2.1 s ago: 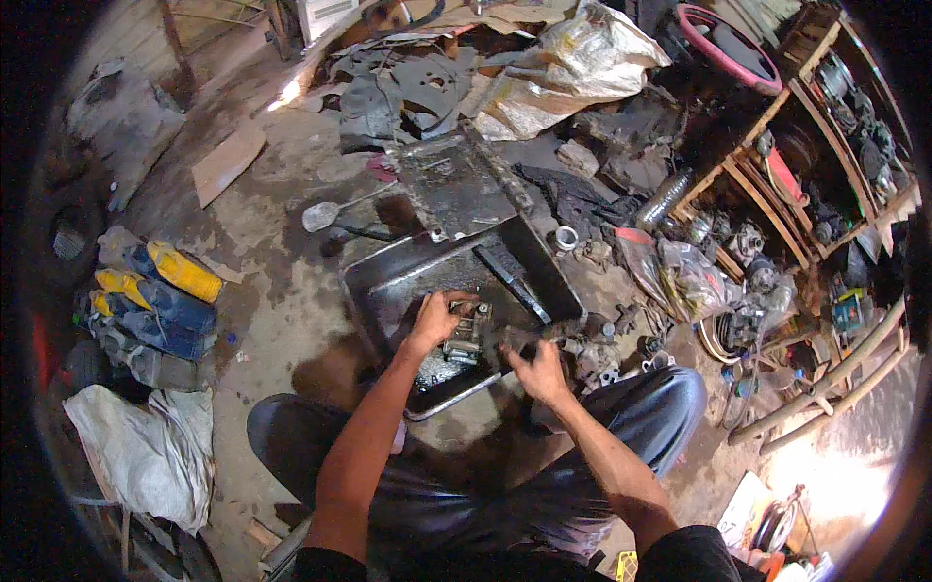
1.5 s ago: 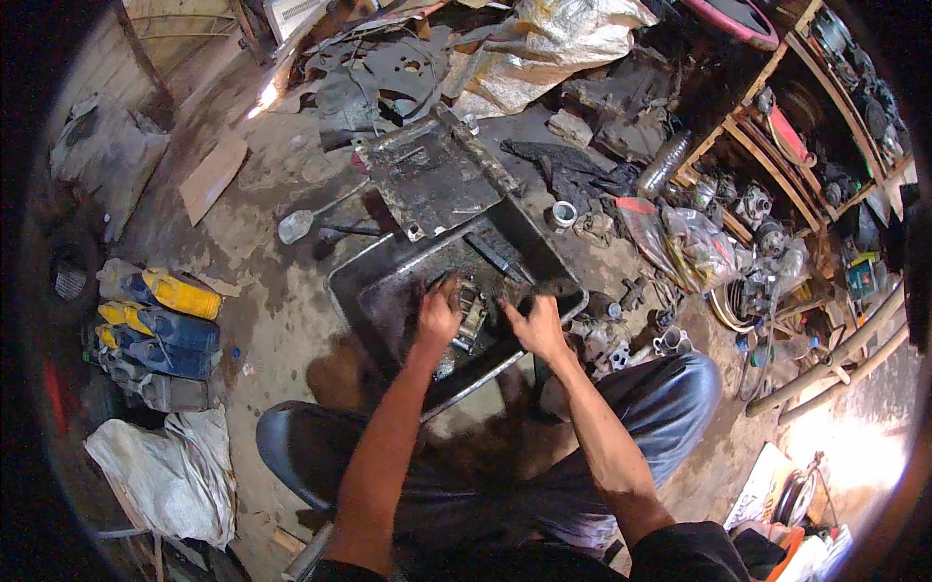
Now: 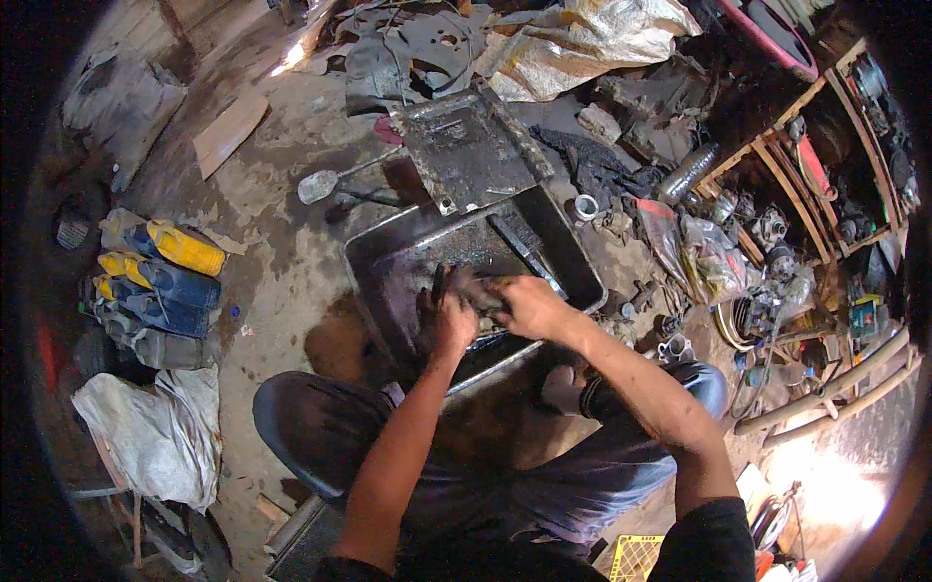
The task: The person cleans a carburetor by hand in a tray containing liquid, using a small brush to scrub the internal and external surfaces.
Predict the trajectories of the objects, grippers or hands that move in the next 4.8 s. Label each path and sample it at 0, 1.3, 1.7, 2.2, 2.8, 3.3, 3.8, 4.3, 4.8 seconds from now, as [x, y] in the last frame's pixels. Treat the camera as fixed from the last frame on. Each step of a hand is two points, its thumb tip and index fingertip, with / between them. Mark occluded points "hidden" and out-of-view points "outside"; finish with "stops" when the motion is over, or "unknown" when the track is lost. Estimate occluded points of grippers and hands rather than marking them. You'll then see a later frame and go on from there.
metal carburetor: [476, 307] [488, 297] [473, 302] [469, 301] [477, 296] [482, 300] [487, 296] stops
small dirty paintbrush: [482, 292] [544, 278] [509, 277] [483, 294] [507, 274] [512, 259] [517, 252] [522, 258] [516, 300]
left hand: [462, 279]/[464, 264] [473, 291]/[462, 264] [470, 309]/[460, 285] [474, 300]/[461, 281] [473, 302]/[464, 284] [473, 302]/[467, 282] [470, 302]/[463, 288] [475, 307]/[472, 291] [465, 315]/[460, 296]
right hand: [503, 303]/[502, 283] [529, 288]/[538, 278] [505, 289]/[517, 275] [495, 295]/[504, 283] [501, 295]/[509, 275] [509, 290]/[519, 275] [505, 290]/[517, 276] [507, 294]/[517, 268] [493, 325]/[511, 313]

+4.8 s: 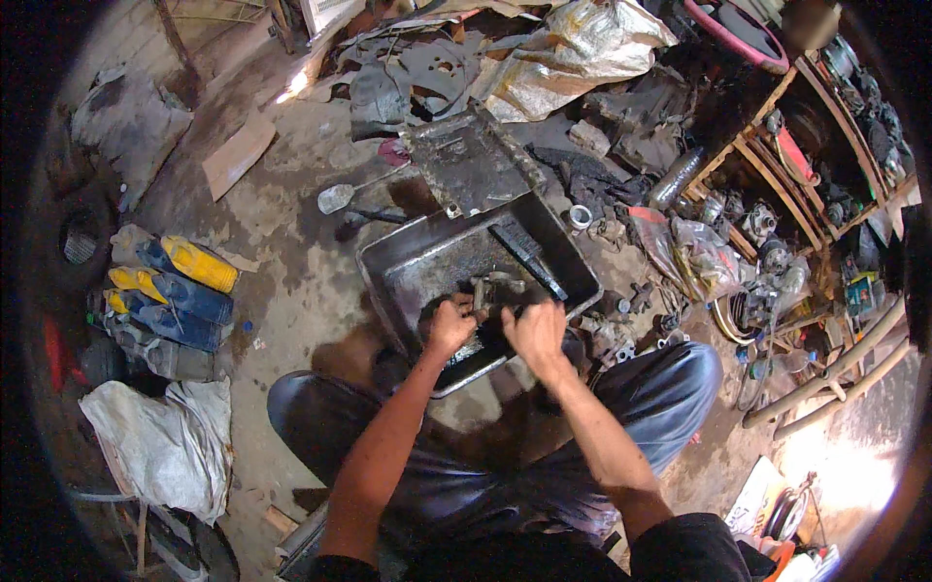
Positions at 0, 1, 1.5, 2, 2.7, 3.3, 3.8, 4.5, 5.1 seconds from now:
small dirty paintbrush: [517, 300] [516, 336] [511, 332] [523, 335] [555, 286] [545, 270] [529, 263] [515, 257] [503, 285]
left hand: [471, 319]/[466, 303] [493, 325]/[482, 295] [500, 318]/[484, 293] [495, 315]/[484, 290] [480, 295]/[462, 269] [479, 289]/[467, 285] [486, 294]/[471, 285] [494, 305]/[478, 284] [489, 312]/[487, 285]
right hand: [498, 323]/[513, 312] [520, 337]/[526, 329] [517, 330]/[532, 323] [528, 333]/[535, 319] [531, 297]/[546, 290] [529, 291]/[542, 282] [539, 289]/[544, 281] [524, 287]/[529, 280] [504, 297]/[512, 286]

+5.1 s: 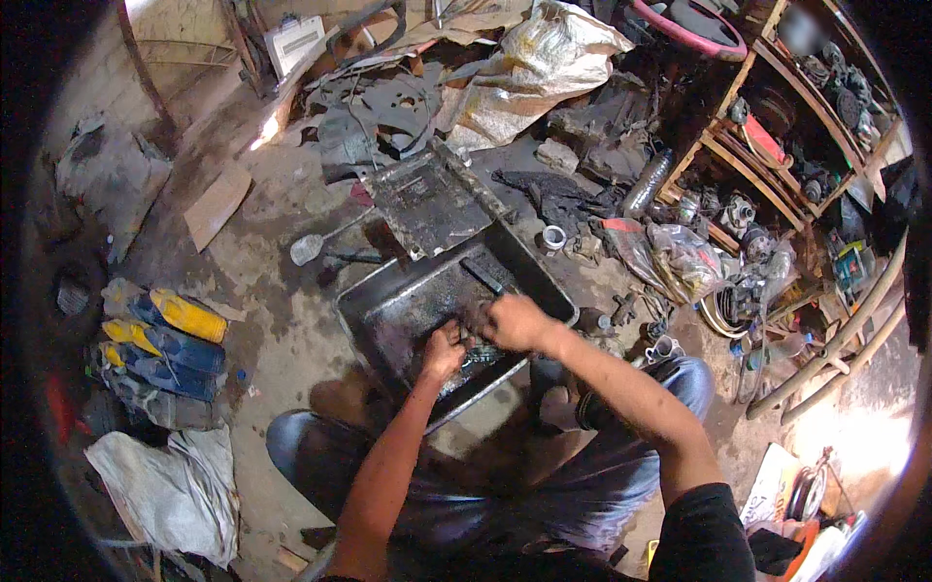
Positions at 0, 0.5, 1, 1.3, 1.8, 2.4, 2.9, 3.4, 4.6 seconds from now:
small dirty paintbrush: [482, 314] [484, 288] [499, 285] [485, 275] [472, 304] [471, 311] [480, 310] [500, 295] [518, 267]
right hand: [484, 326]/[491, 314] [484, 317]/[499, 307] [484, 315]/[497, 307] [474, 309]/[488, 304] [488, 314]/[494, 303] [492, 315]/[498, 304] [490, 316]/[490, 301] [501, 320]/[508, 308] [513, 287]/[532, 280]

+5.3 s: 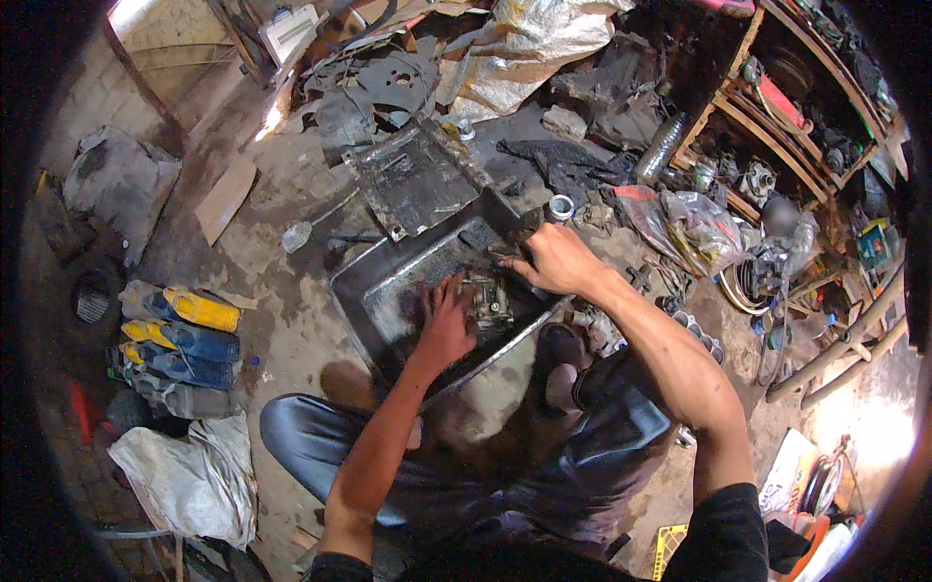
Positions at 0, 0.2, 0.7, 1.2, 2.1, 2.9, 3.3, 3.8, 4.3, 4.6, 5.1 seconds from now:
small dirty paintbrush: [518, 240] [518, 240] [519, 247] [512, 269] [492, 285] [486, 287] [510, 273] [499, 282] [487, 297] [488, 319] [520, 327]
left hand: [471, 328]/[478, 289] [479, 338]/[489, 294] [483, 334]/[487, 296] [479, 324]/[463, 279] [472, 325]/[461, 280] [479, 317]/[459, 277] [480, 324]/[461, 282] [476, 324]/[463, 281] [477, 325]/[460, 283] [474, 320]/[458, 279] [492, 326]/[464, 281]
right hand: [510, 263]/[531, 253] [509, 262]/[530, 251] [513, 269]/[532, 259] [498, 290]/[503, 277] [511, 303]/[510, 290] [494, 296]/[496, 280] [504, 296]/[521, 287] [492, 308]/[508, 295] [493, 323]/[508, 306] [486, 325]/[496, 317] [518, 328]/[521, 319]

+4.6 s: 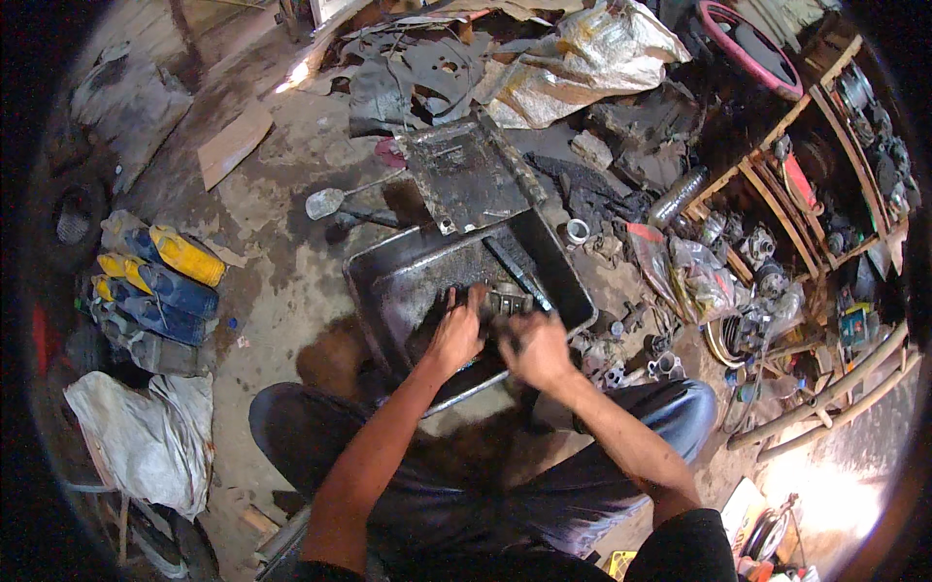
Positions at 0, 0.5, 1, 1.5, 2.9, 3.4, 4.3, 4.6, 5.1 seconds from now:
small dirty paintbrush: [507, 329] [535, 343] [543, 266] [539, 293] [539, 286] [505, 275] [515, 292] [576, 259] [544, 230]
left hand: [487, 327]/[482, 283] [505, 336]/[488, 287] [502, 330]/[480, 293] [497, 333]/[479, 297] [508, 337]/[477, 293] [509, 336]/[476, 293] [503, 331]/[474, 288] [504, 337]/[491, 300] [497, 341]/[507, 312]
right hand: [505, 335]/[514, 328] [533, 343]/[537, 335] [520, 289]/[537, 292] [518, 304]/[532, 304] [524, 307]/[538, 303] [517, 291]/[513, 276] [515, 309]/[515, 283] [567, 269]/[576, 253] [550, 251]/[549, 218]

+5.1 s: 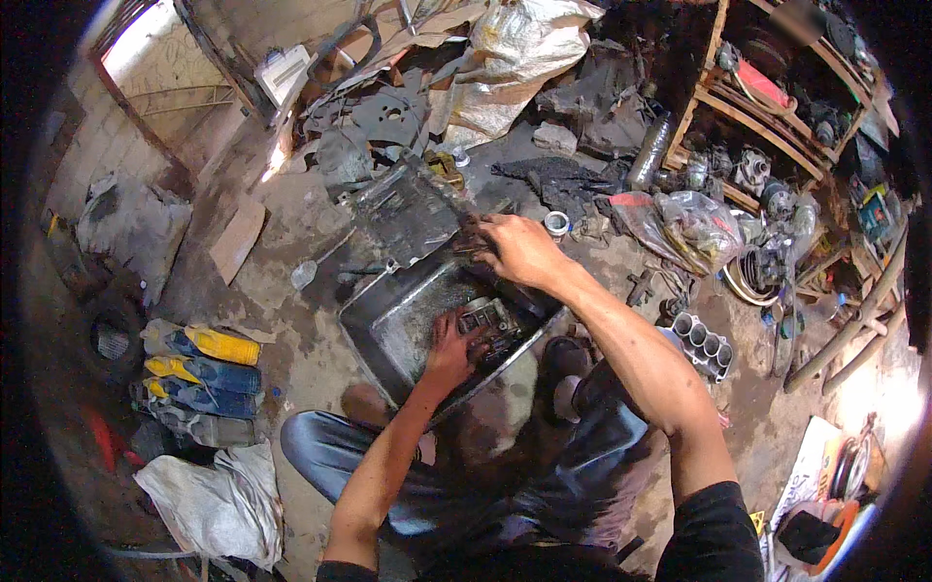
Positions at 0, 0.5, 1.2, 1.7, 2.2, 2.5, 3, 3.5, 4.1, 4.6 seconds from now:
metal carburetor: [485, 322] [483, 317] [461, 328] [463, 342] [452, 330] [443, 332] [450, 335] [452, 342] stops
small dirty paintbrush: [475, 242] [490, 235] [495, 246] [505, 283] [501, 266] [494, 291] [515, 281] [481, 317] [464, 311] [471, 334]
left hand: [485, 352]/[486, 323] [496, 338]/[489, 311] [472, 345]/[440, 313] [450, 362]/[464, 307] [462, 349]/[424, 311] [430, 327]/[404, 340] [444, 331]/[417, 334] [443, 335]/[431, 323] [439, 337]/[429, 327] [435, 342]/[433, 328]
right hand: [486, 258]/[476, 229] [497, 256]/[490, 225] [507, 275]/[506, 250] [508, 307]/[508, 285] [498, 298]/[505, 273] [492, 311]/[504, 298] [498, 293]/[512, 282] [468, 333]/[475, 314] [461, 319]/[465, 304] [484, 348]/[472, 333]

